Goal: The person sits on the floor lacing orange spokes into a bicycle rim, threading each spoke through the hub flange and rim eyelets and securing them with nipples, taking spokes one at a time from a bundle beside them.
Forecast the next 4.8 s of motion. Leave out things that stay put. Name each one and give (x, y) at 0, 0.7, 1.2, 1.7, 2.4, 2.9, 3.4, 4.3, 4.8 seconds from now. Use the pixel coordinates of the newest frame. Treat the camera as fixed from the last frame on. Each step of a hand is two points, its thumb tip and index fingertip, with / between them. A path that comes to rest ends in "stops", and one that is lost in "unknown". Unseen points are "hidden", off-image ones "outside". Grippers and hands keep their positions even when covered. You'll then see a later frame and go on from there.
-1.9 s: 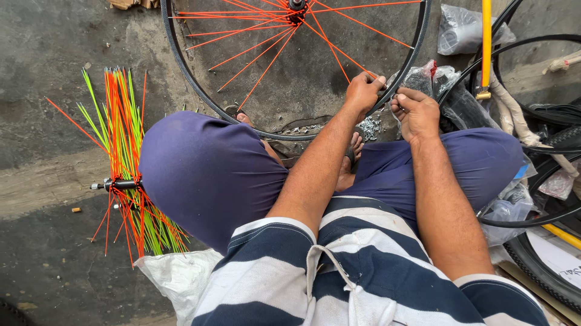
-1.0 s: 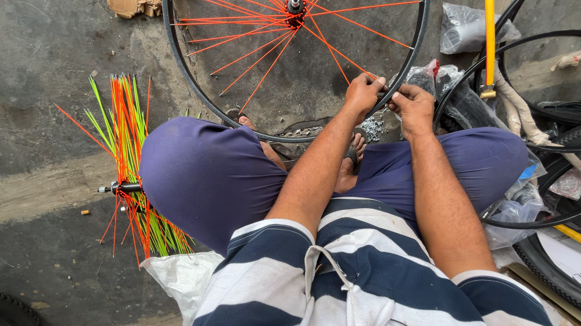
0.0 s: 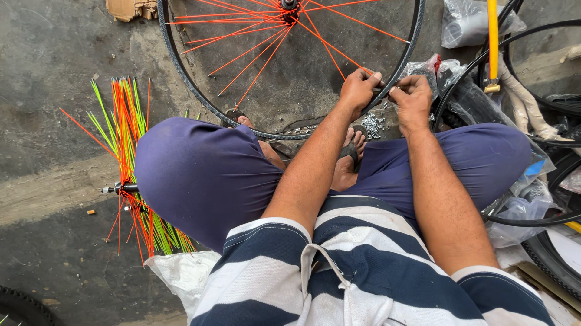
black bicycle wheel with orange spokes: (290, 18) (291, 18) (291, 18) (291, 17) (294, 5) (297, 6) (300, 1) (308, 0) outside
left hand: (381, 72)/(379, 79) (381, 72)/(379, 78) (381, 71)/(380, 78) (382, 71)/(381, 78) (374, 75)/(363, 73) (370, 79)/(369, 73) (376, 76)/(374, 63) outside outside
right hand: (391, 87)/(401, 80) (391, 86)/(404, 78) (388, 88)/(403, 80) (389, 84)/(401, 75) (385, 81)/(391, 71) (393, 75)/(385, 71) (399, 71)/(382, 77) (401, 66)/(389, 72) (402, 69)/(390, 75)

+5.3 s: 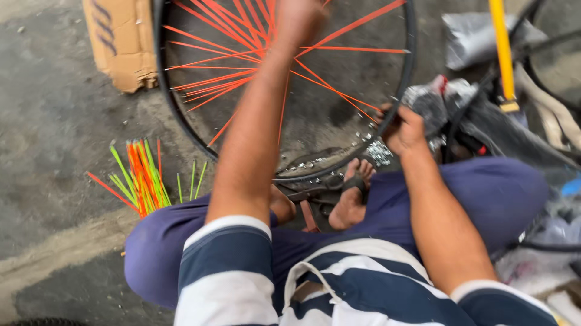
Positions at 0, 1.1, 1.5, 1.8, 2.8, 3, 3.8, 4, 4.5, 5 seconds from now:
left hand: (323, 2)/(318, 8) (377, 102)/(383, 99) (379, 103)/(384, 98) (379, 103)/(384, 98) (382, 102)/(383, 99) (384, 100)/(382, 98) (387, 95)/(384, 93) (385, 97)/(384, 92) (386, 98)/(384, 92) (384, 100)/(379, 98)
right hand: (400, 102)/(385, 105) (388, 103)/(390, 97) (387, 104)/(389, 97) (387, 104)/(389, 97) (390, 107)/(392, 100) (390, 107)/(393, 101) (394, 104)/(398, 94) (395, 103)/(399, 93) (401, 102)/(399, 93) (394, 117)/(394, 102)

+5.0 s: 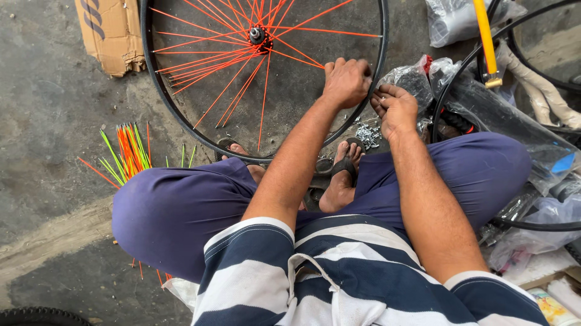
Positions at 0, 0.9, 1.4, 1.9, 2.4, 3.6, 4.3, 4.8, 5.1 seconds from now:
black bicycle wheel with orange spokes: (263, 41) (267, 41) (266, 43) (270, 27) (272, 26) (270, 36) (268, 35) stops
left hand: (370, 79)/(365, 79) (336, 76)/(330, 72) (353, 80)/(340, 74) (352, 62)/(337, 46) (352, 84)/(353, 88) (366, 78)/(369, 85) (361, 79)/(364, 87) stops
right hand: (380, 96)/(380, 82) (376, 82)/(373, 75) (377, 80)/(376, 73) (380, 83)/(380, 74) (382, 66)/(383, 59) (377, 97)/(380, 90) (369, 97)/(370, 91) stops

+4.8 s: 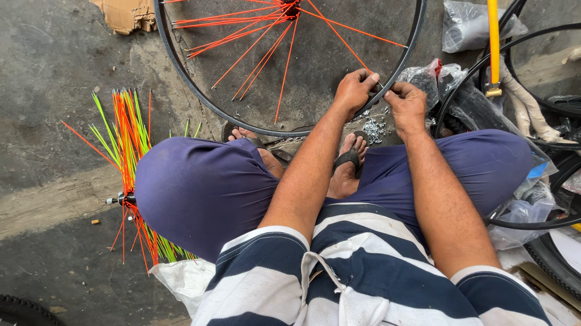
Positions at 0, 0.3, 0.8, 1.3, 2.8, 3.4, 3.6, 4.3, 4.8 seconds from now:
black bicycle wheel with orange spokes: (290, 14) (290, 13) (291, 9) (295, 6) (304, 10) (306, 15) stops
left hand: (377, 74)/(376, 84) (375, 74)/(376, 83) (374, 71)/(375, 75) (373, 66)/(372, 65) (399, 54)/(389, 40) outside outside outside outside
right hand: (384, 91)/(384, 85) (382, 90)/(383, 85) (382, 88)/(384, 80) (384, 87)/(388, 81) (412, 70)/(403, 63) (412, 76)/(396, 69) (413, 76)/(397, 69) (413, 76)/(397, 67) (412, 80)/(396, 73)

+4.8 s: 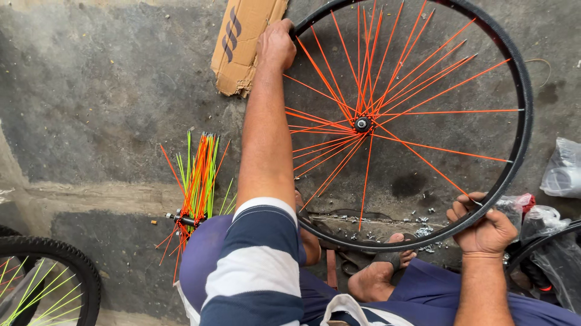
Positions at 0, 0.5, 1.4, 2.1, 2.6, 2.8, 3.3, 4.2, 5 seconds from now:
black bicycle wheel with orange spokes: (392, 120) (383, 123) (378, 125) (376, 126) (376, 125) (374, 124) (374, 125) (369, 127) (375, 141)
left hand: (285, 37)/(290, 28) (315, 13)/(323, 4) outside (467, 5)/(462, 9) (491, 34)/(500, 39) (498, 53)/(496, 56) (493, 48)/(490, 55) (450, 203)/(444, 192) (468, 215)/(476, 215)
right hand: (492, 216)/(474, 201) (490, 211)/(472, 198) (482, 211)/(463, 197) (476, 211)/(459, 197) (473, 210)/(456, 196) (472, 209)/(455, 197) (470, 209)/(453, 196) (475, 207)/(461, 195) (474, 220)/(479, 213)

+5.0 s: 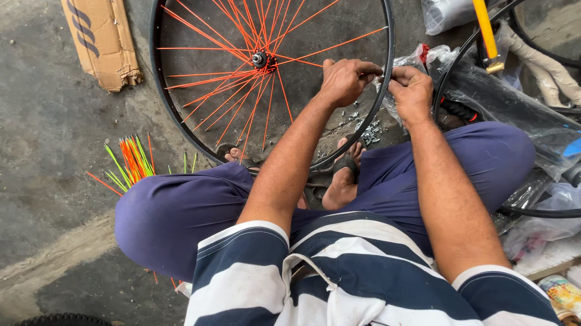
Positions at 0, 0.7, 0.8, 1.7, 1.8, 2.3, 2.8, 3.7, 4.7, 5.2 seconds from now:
black bicycle wheel with orange spokes: (271, 56) (271, 57) (271, 58) (270, 58) (270, 58) (269, 58) (280, 48) (283, 36) (274, 37) (275, 35)
left hand: (373, 75)/(380, 72) (372, 78)/(379, 77) (371, 79)/(378, 78) (371, 78)/(378, 78) (372, 79)/(378, 77) (371, 79)/(377, 79) (381, 81)/(379, 71) (388, 68)/(384, 70) (382, 66)/(379, 64) (379, 71)/(378, 67)
right hand: (386, 81)/(387, 73) (390, 83)/(389, 76) (389, 83)/(389, 78) (386, 85)/(387, 81) (387, 86)/(387, 81) (388, 84)/(388, 77) (391, 78)/(393, 70) (391, 77)/(395, 65) (384, 82)/(386, 58) (383, 82)/(388, 56)

